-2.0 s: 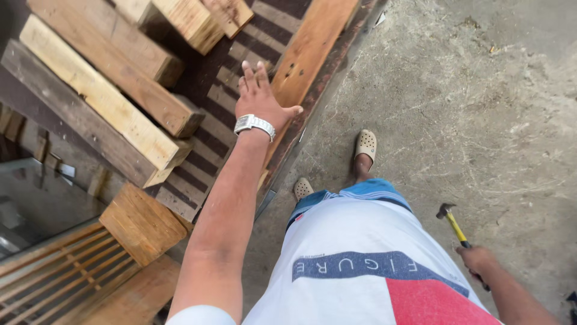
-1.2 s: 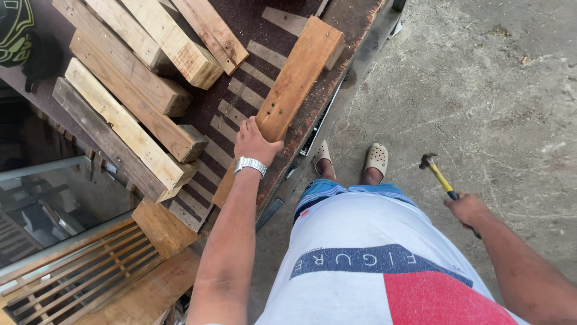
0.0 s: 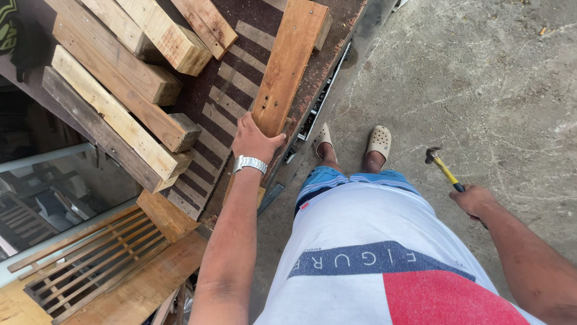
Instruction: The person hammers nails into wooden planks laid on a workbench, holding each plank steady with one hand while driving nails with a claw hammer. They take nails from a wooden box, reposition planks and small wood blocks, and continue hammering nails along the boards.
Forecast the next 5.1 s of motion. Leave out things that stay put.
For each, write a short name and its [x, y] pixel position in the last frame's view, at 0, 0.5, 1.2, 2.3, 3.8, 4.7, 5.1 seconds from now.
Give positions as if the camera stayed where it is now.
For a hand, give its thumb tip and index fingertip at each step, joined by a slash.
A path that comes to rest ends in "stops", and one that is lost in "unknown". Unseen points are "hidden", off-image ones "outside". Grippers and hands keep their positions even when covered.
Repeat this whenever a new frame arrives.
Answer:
yellow and black claw hammer: [453, 181] [455, 178] [455, 185] [461, 184] [476, 177] [332, 135] [321, 142]
orange-brown plank with attached blocks: [270, 110] [274, 111] [274, 113] [274, 122] stops
left hand: [284, 138]/[248, 113] [286, 138]/[251, 110] [287, 141]/[252, 114] [275, 228]/[266, 214] [283, 121]/[281, 117] stops
right hand: [446, 194]/[457, 200] [448, 191]/[456, 197] [448, 198]/[458, 206] [455, 196]/[472, 203] [477, 194]/[496, 195] [340, 154]/[347, 145] [326, 162]/[331, 153]

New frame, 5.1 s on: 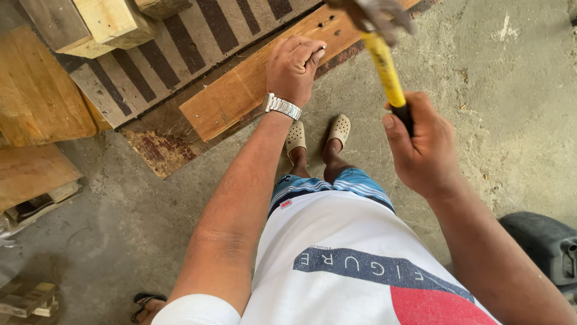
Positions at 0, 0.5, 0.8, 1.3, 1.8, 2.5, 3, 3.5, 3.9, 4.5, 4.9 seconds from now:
yellow and black claw hammer: [394, 93] [384, 98] [388, 112] [379, 98] [456, 76] [450, 106] [501, 89] [394, 86] [515, 83] [375, 95] [372, 104]
left hand: [323, 50]/[322, 46] [319, 52]/[319, 48] [314, 77]/[285, 9] [309, 77]/[288, 15] [314, 75]/[290, 12] [319, 71]/[295, 9] [320, 73]/[298, 11] [322, 76]/[299, 14] [320, 76]/[299, 18] [321, 74]/[300, 11] [321, 73]/[301, 11]
right hand: [390, 119]/[394, 111] [377, 119]/[384, 121] [382, 129]/[388, 135] [374, 117]/[383, 122] [423, 116]/[421, 112] [411, 91]/[406, 117] [422, 100]/[420, 102] [386, 108]/[394, 118] [453, 126]/[442, 116] [372, 109]/[382, 117] [373, 109]/[382, 113]

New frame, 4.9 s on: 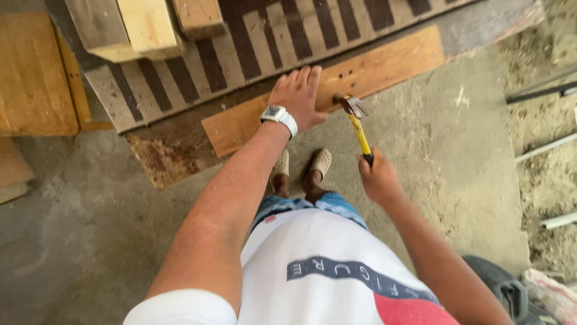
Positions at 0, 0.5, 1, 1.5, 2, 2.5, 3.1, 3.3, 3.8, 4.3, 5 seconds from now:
yellow and black claw hammer: [365, 148] [412, 136] [371, 146] [421, 235] [451, 175] outside outside outside outside [406, 114] [396, 115]
steel nail: hidden hidden hidden hidden hidden hidden hidden outside [339, 44] [335, 71] [340, 72]
left hand: [325, 117]/[315, 67] [323, 119]/[313, 70] [320, 117]/[313, 67] [320, 110]/[310, 62] [411, 10]/outside outside outside outside [337, 46]/[336, 44] [337, 76]/[337, 71] [339, 77]/[340, 73]
right hand: [366, 153]/[373, 157] [388, 151]/[388, 160] [365, 157]/[374, 162] [411, 238]/[410, 248] [446, 178]/[445, 184] outside outside outside outside [404, 136]/[397, 130] [395, 135]/[396, 129]

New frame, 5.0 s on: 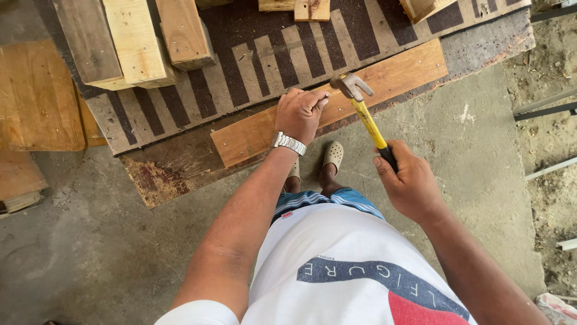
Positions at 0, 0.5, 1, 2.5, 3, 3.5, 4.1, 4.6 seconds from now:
yellow and black claw hammer: [379, 140] [365, 143] [366, 144] [403, 122] [390, 138] [549, 157] [363, 143] [369, 146]
left hand: [325, 100]/[326, 96] [324, 100]/[323, 100] [325, 101]/[326, 98] [312, 140]/[287, 96] [311, 138]/[288, 98] [312, 142]/[287, 99] [312, 138]/[289, 98] [314, 142]/[290, 105]
right hand: [377, 160]/[380, 153] [363, 157]/[370, 157] [363, 157]/[373, 159] [396, 143]/[397, 148] [382, 156]/[389, 160] [502, 145]/[463, 154] [363, 153]/[373, 155] [366, 155]/[374, 157]

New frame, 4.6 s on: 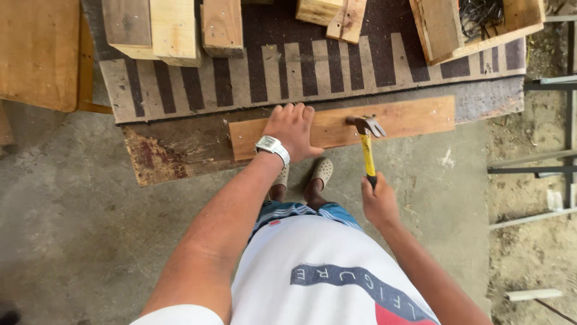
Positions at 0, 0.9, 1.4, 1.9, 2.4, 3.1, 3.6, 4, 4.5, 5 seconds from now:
yellow and black claw hammer: [371, 169] [365, 169] [366, 166] [389, 170] [427, 166] [423, 110] [423, 107] [423, 107] hidden hidden
orange-brown plank with attached blocks: [343, 126] [343, 126] [343, 126] [345, 120] [297, 165] outside outside outside outside hidden
left hand: [321, 155]/[305, 115] [321, 155]/[306, 113] [320, 152]/[307, 109] [305, 150]/[304, 103] [284, 215]/[258, 176] outside outside [244, 217]/[225, 207] [254, 279]/[249, 280] outside
right hand: [366, 176]/[372, 180] [370, 176]/[373, 179] [360, 175]/[368, 180] [382, 181]/[386, 184] [418, 177]/[418, 177] [407, 154]/[414, 124] [407, 167]/[413, 149] [392, 173]/[389, 160] [324, 176]/[321, 169] [222, 208]/[221, 199]

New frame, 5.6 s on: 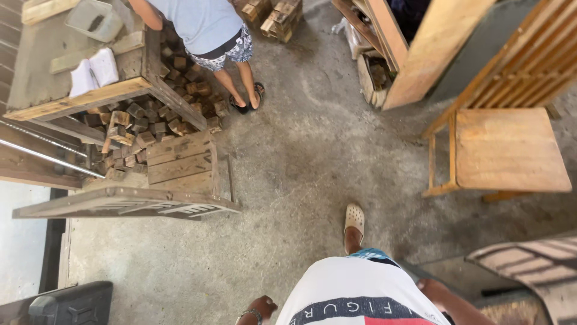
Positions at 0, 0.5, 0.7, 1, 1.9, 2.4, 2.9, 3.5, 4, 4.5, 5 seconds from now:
bunch of small wood blocks: [287, 18] [287, 18] [287, 18] [287, 18] [287, 18] [287, 18] [291, 18] [303, 10] [330, 73] [356, 202] outside
left hand: [281, 303]/[275, 300] [284, 207]/[284, 205] [277, 198]/[277, 201] [244, 122]/[240, 128] [276, 36]/[266, 39] [292, 21]/[277, 10] [287, 22]/[281, 14] [291, 9]/[297, 0] [314, 65]/[341, 64] [353, 171]/[379, 194] [437, 302]/outside
right hand: [407, 289]/[409, 287] [391, 146]/[393, 141] [391, 164]/[392, 169] [385, 134]/[389, 135] [325, 7]/outside unknown

